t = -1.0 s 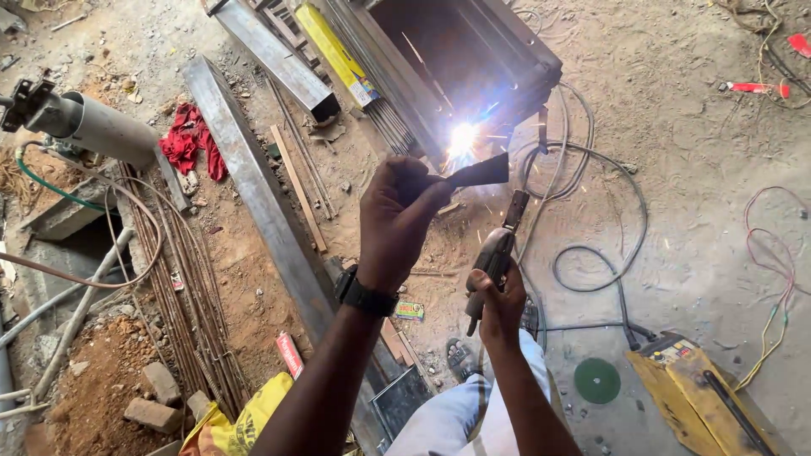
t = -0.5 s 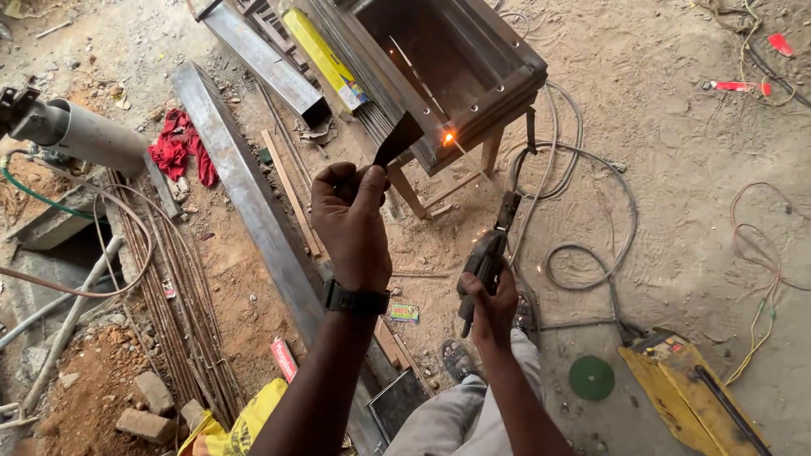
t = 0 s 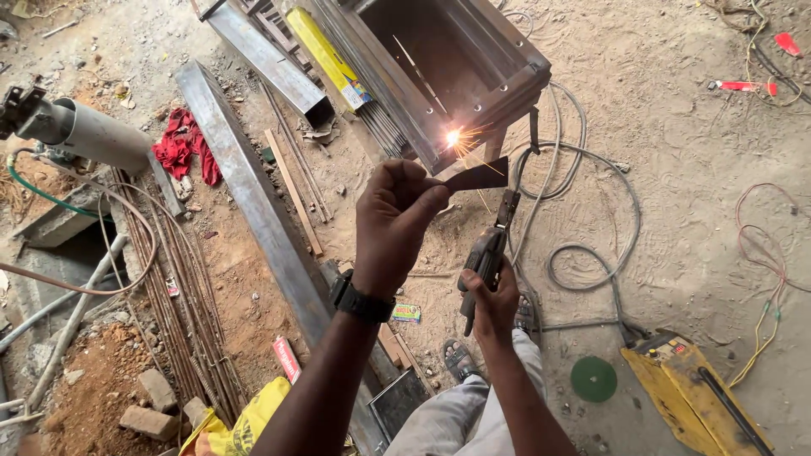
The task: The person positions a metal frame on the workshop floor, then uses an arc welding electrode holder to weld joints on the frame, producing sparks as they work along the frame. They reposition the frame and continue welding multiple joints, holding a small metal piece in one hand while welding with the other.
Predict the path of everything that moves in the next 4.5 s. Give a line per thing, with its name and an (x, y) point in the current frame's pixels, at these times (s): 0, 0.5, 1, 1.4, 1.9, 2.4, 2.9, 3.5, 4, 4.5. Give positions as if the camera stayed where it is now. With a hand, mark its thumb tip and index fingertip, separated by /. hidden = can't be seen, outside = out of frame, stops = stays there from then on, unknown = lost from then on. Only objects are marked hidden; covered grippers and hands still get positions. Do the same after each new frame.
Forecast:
small dark flat rectangular piece: (478, 176) (476, 176) (422, 141) (471, 176) (472, 181) (408, 148) (464, 174) (449, 167) (436, 161) (477, 186)
left hand: (440, 190)/(425, 175) (442, 192)/(425, 179) (394, 170)/(377, 163) (434, 190)/(418, 175) (437, 195)/(419, 180) (386, 177)/(369, 170) (427, 192)/(410, 176) (421, 205)/(407, 204) (405, 186)/(391, 177) (435, 209)/(429, 206)

